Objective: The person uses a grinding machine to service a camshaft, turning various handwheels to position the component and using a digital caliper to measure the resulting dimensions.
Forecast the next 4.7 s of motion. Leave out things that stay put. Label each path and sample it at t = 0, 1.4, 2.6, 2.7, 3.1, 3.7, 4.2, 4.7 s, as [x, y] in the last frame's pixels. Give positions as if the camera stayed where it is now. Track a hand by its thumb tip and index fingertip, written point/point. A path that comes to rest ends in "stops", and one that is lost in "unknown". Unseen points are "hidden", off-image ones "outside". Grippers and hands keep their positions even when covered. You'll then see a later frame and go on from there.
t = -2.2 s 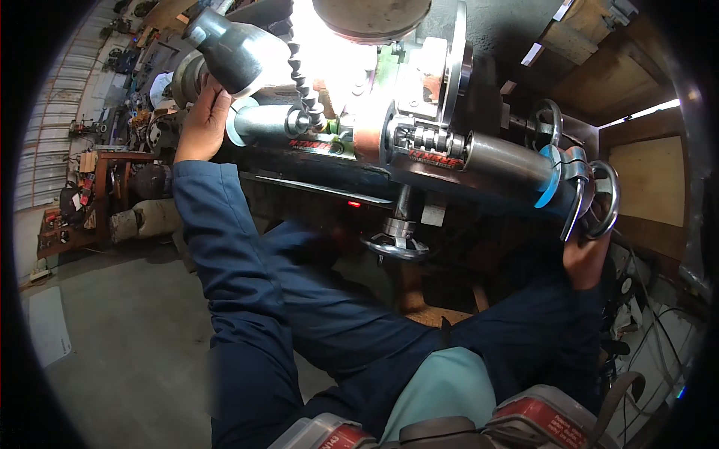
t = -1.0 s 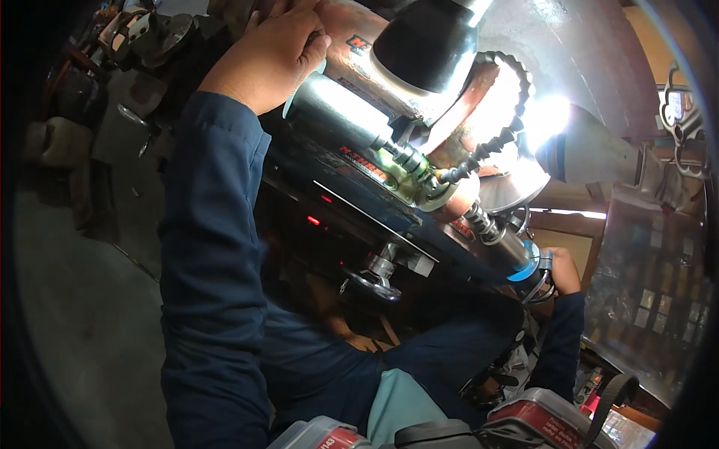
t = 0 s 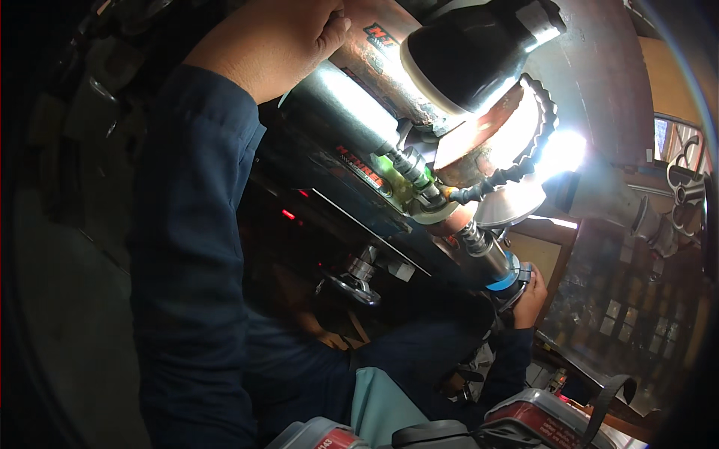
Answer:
green digital caliper: hidden hidden [416, 406] [414, 412] [422, 409] [544, 382] [543, 288] [534, 308]
chrome spindle handwheel: [521, 287] [514, 286] [516, 302] stops
steel camshaft: [447, 208] [435, 204] [434, 232] stops
left hand: [339, 18]/[325, 4] [316, 26]/outside outside outside outside [295, 35]/[278, 25] [300, 45]/[290, 37] [305, 45]/[293, 38]
right hand: [533, 272]/[529, 264] [516, 275]/[515, 267] [402, 403]/[408, 401] [400, 406]/[407, 404] [420, 412]/[419, 414] [529, 392]/[532, 386] [532, 293]/[527, 296] [519, 308]/[513, 311]

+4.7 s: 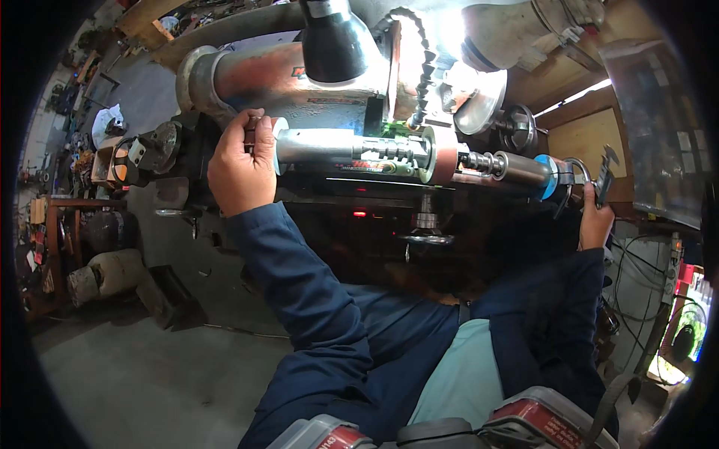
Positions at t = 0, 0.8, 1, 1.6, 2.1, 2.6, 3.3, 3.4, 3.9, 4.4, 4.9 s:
green digital caliper: [604, 180] [565, 200] [492, 204] [424, 204] [423, 195] [429, 192] [430, 195] [432, 195] [435, 195] [437, 186] [433, 193]
left hand: [266, 117]/[259, 116] [268, 118]/[257, 118] [267, 121]/[258, 119] [266, 126]/[255, 120] [264, 134]/[254, 126] stops
right hand: [589, 186]/[589, 194] [553, 235]/[551, 221] [499, 242]/[479, 232] [437, 242]/[416, 238] [431, 229]/[406, 229] [448, 221]/[411, 249] [443, 227]/[408, 258] [446, 225]/[411, 258] [449, 225]/[415, 256] [460, 215]/[427, 250] [448, 223]/[415, 258]

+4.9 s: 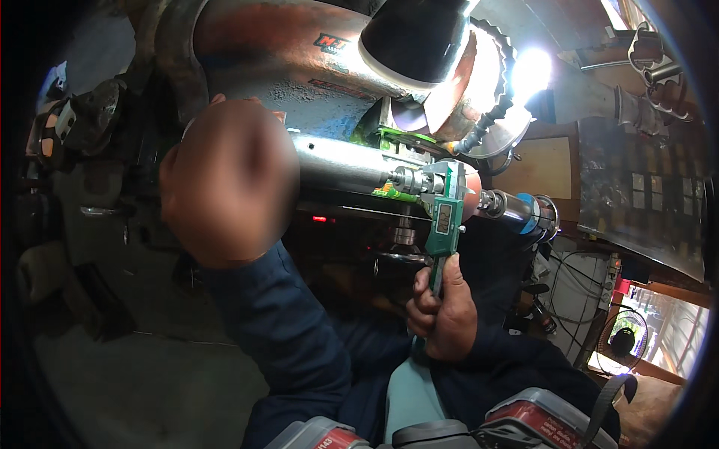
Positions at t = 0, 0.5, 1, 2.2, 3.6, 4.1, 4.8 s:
green digital caliper: [446, 219] [528, 240] [499, 232] [503, 228] [498, 230] [502, 229] [518, 236]
left hand: [279, 116]/[260, 104] [272, 118]/[254, 97] [260, 116]/[245, 101] [258, 115]/[244, 101] [260, 117]/[245, 98] [257, 118]/[242, 97] [273, 118]/[257, 101]
right hand: [460, 252]/[423, 286] [521, 282]/[472, 303] [507, 261]/[480, 281] [516, 251]/[492, 280] [507, 254]/[480, 282] [513, 252]/[487, 282] [519, 263]/[485, 261]

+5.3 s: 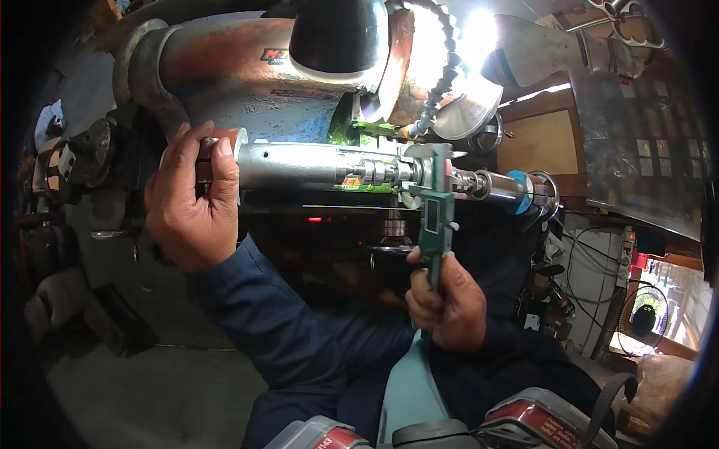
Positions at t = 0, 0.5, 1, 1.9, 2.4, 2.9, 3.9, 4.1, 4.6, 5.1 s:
green digital caliper: [435, 217] [412, 207] [410, 208] [421, 204] [421, 206] [414, 204] [432, 226] [493, 249] [538, 241] [546, 232]
left hand: [223, 139]/[207, 126] [225, 139]/[210, 124] [226, 139]/[211, 125] [223, 141]/[209, 127] [227, 141]/[210, 129] [223, 147]/[204, 132] [225, 150]/[212, 137] [224, 147]/[210, 134] [222, 147]/[207, 141] [223, 147]/[208, 141]
right hand: [457, 253]/[412, 258] [432, 238]/[384, 258] [428, 240]/[388, 275] [442, 237]/[406, 280] [441, 238]/[406, 280] [436, 236]/[401, 279] [438, 266]/[399, 293] [470, 290]/[442, 287] [517, 277]/[521, 274] [536, 260]/[533, 253]

